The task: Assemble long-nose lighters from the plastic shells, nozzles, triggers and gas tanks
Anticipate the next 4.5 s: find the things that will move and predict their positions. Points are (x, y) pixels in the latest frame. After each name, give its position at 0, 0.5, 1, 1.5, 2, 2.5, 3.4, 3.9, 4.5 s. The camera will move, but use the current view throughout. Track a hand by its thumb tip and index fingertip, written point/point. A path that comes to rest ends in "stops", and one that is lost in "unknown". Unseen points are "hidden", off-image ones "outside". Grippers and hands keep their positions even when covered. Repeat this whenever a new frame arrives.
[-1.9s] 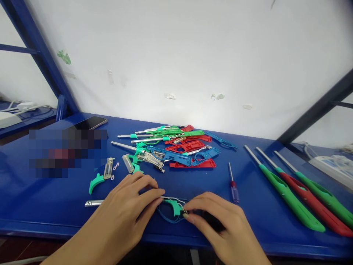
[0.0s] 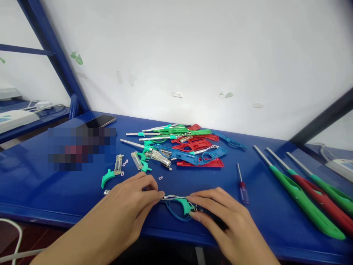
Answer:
half-assembled blue lighter with metal nozzle: (179, 204) (178, 203) (179, 203) (180, 201) (183, 193) (183, 190) (184, 189) (184, 189) (181, 188)
left hand: (151, 195)/(165, 207) (145, 201)/(178, 199) (152, 190)/(171, 205) (150, 192)/(173, 200) (152, 189)/(177, 191) (150, 188)/(179, 187) (149, 186)/(180, 184) (149, 188)/(181, 185) (109, 147)/(116, 144)
right hand: (191, 211)/(182, 202) (191, 212)/(184, 203) (192, 209)/(184, 202) (235, 181)/(213, 193) (257, 133)/(244, 153) (252, 143)/(250, 155) (244, 145)/(247, 148) (247, 141)/(243, 163) (240, 144)/(236, 152)

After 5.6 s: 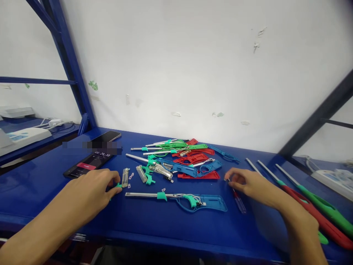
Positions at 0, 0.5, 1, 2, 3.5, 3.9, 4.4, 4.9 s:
clear gas tank: (164, 172) (164, 172) (164, 172) (170, 169) (170, 182) (166, 182) (157, 179) (156, 180)
small white plastic lever: (129, 185) (129, 185) (129, 185) (126, 179) (139, 179) (151, 183) (144, 183) (144, 181)
right hand: (228, 183)/(225, 182) (223, 176)/(220, 177) (210, 168)/(205, 169) (175, 168)/(175, 169) (169, 184)/(161, 179) (169, 180)/(159, 180) (179, 174)/(155, 172) (175, 175)/(151, 171)

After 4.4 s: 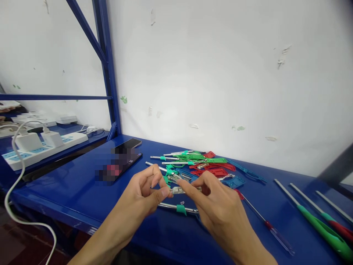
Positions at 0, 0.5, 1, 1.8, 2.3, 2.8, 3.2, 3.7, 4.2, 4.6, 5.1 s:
half-assembled blue lighter with metal nozzle: (194, 212) (194, 212) (194, 212) (212, 234) (214, 238) (215, 239) (216, 239) (217, 240) (221, 241) (225, 242) (230, 243)
clear gas tank: (181, 190) (179, 190) (239, 186) (246, 237) (243, 236) (242, 237) (240, 234) (239, 230) (241, 228) (245, 227) (245, 228)
left hand: (182, 188)/(153, 189) (177, 187)/(152, 190) (191, 194)/(194, 198) (201, 217)/(212, 227) (202, 217)/(210, 231) (200, 224)/(213, 238) (201, 232)/(210, 233) (200, 222)/(208, 230) (203, 238)/(220, 230) (207, 232)/(219, 237) (209, 216)/(210, 234)
right hand: (202, 187)/(179, 182) (197, 188)/(175, 181) (233, 190)/(228, 182) (245, 244)/(236, 235) (245, 242)/(233, 231) (245, 241)/(232, 228) (244, 242)/(231, 226) (247, 242)/(230, 224) (249, 238)/(232, 222) (252, 236)/(238, 230) (250, 236)/(237, 230)

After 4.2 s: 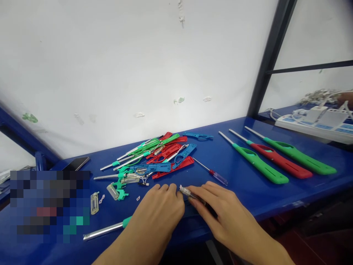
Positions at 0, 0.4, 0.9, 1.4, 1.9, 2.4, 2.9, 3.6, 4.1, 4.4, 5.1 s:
half-assembled blue lighter with metal nozzle: (175, 214) (176, 214) (178, 214) (169, 215) (156, 219) (150, 221) (155, 218) stops
clear gas tank: (189, 193) (191, 190) (191, 191) (190, 195) (187, 204) (185, 205) stops
left hand: (168, 218)/(181, 201) (166, 213)/(179, 209) (162, 199)/(165, 215) (165, 197)/(172, 201) (166, 202)/(176, 206) (168, 202)/(177, 208) (170, 204)/(176, 207) (168, 206)/(176, 211) stops
right hand: (193, 199)/(182, 192) (194, 196)/(186, 197) (193, 196)/(186, 197) (191, 199)/(183, 196) (186, 206)/(181, 200) (188, 206)/(180, 199) (191, 204)/(180, 196) (191, 205)/(179, 198) (193, 205)/(180, 199) (193, 204)/(181, 197) (192, 207)/(180, 201)

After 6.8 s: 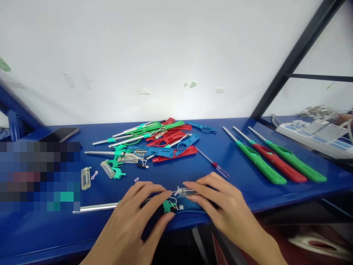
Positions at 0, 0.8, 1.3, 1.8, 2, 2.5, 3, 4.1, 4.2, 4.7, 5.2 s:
half-assembled blue lighter with metal nozzle: (168, 206) (166, 206) (167, 206) (167, 206) (167, 205) (164, 201) (165, 202) (164, 202) (164, 201) (163, 201) (167, 206)
clear gas tank: (188, 191) (193, 195) (190, 198) stops
left hand: (166, 204)/(173, 192) (163, 211)/(170, 201) (164, 210)/(170, 199) (163, 209)/(170, 199) (163, 211)/(169, 200) (161, 211)/(178, 200) (159, 212)/(177, 206) (161, 211)/(175, 204) (161, 212)/(175, 205) (161, 212)/(176, 203) (161, 210)/(177, 198)
right hand: (191, 194)/(182, 185) (195, 194)/(184, 190) (197, 199)/(185, 197) (193, 198)/(179, 194) (192, 199)/(178, 194) (192, 198)/(178, 195) (191, 195)/(185, 193) (189, 194)/(192, 197) (190, 193)/(193, 200) (195, 195)/(192, 198) (194, 199)/(194, 203)

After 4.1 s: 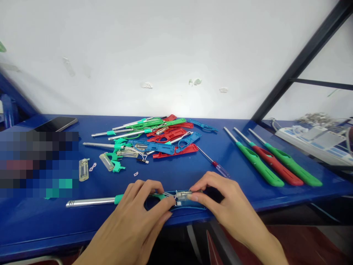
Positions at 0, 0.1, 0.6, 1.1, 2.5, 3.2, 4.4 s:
left hand: (160, 207)/(174, 201) (159, 208)/(174, 202) (159, 207)/(175, 200) (160, 206)/(176, 195) (158, 207)/(175, 200) (158, 207)/(174, 203) (174, 215)/(179, 197)
right hand: (188, 191)/(191, 195) (189, 190)/(193, 197) (195, 193)/(192, 195) (193, 196)/(193, 201) (185, 198)/(177, 196) (180, 195)/(174, 202) (190, 203)/(174, 206)

